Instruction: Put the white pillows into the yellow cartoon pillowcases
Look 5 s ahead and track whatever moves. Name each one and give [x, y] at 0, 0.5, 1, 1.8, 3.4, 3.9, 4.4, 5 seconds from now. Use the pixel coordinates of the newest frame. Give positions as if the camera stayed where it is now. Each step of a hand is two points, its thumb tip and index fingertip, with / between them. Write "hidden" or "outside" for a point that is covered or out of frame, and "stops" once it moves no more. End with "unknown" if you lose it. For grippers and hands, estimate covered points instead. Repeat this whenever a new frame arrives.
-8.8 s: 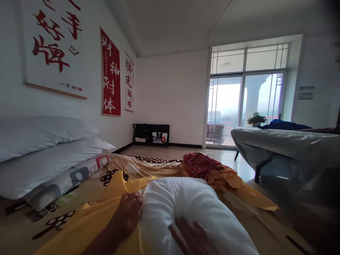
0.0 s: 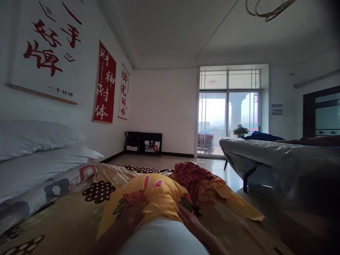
white pillow: [162, 236] [162, 236] [165, 252] [162, 214] [165, 226] [161, 225] [161, 226] [159, 229]
yellow cartoon pillowcase: [151, 198] [156, 185] [156, 185] [156, 185] [156, 185] [156, 185] [150, 187] [153, 184]
left hand: [144, 215]/[149, 203] outside/[117, 251] outside/[106, 243] [153, 223]/[156, 214] [161, 217]/[163, 228] [164, 207]/[159, 219] [158, 203]/[158, 210] [141, 206]/[147, 191]
right hand: [178, 210]/[175, 202] outside/[206, 235] outside/[214, 231] [181, 221]/[180, 221] [169, 234]/[171, 227] [161, 238]/[160, 216] [165, 238]/[156, 229] [171, 246]/[155, 222]

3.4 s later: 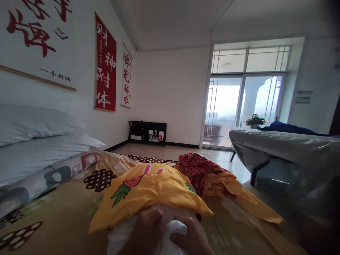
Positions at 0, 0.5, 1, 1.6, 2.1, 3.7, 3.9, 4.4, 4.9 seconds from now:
white pillow: [165, 227] [159, 228] [159, 228] [157, 230] [157, 224] [158, 231] [156, 235] [164, 227] [184, 226]
yellow cartoon pillowcase: [151, 190] [151, 190] [146, 187] [150, 184] [153, 182] [144, 184] [145, 186] [138, 184] [140, 184]
left hand: [160, 218]/[162, 229] [163, 206]/[158, 218] [156, 201]/[157, 207] [138, 203]/[145, 186] [122, 190]/[122, 177] [146, 208]/[148, 206] [139, 206]/[142, 201] [133, 203]/[137, 199] [146, 211]/[151, 208]
right hand: [168, 236]/[171, 226] [158, 244]/[158, 217] [163, 242]/[153, 231] [170, 250]/[153, 221] [171, 229]/[162, 215] [161, 204]/[159, 202] [158, 224]/[154, 200] [139, 240]/[141, 213] [173, 202]/[172, 200]

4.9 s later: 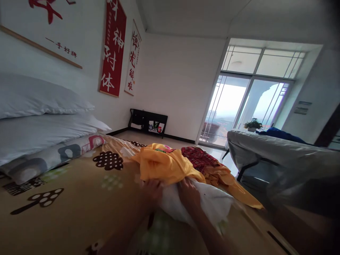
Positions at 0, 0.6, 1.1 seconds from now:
white pillow: [189, 202] [193, 208] [197, 201]
left hand: [160, 188]/[163, 186] [150, 186]/[151, 183] [152, 179]/[150, 174]
right hand: [181, 183]/[178, 182] [183, 204]/[184, 186] [157, 195]/[153, 185]

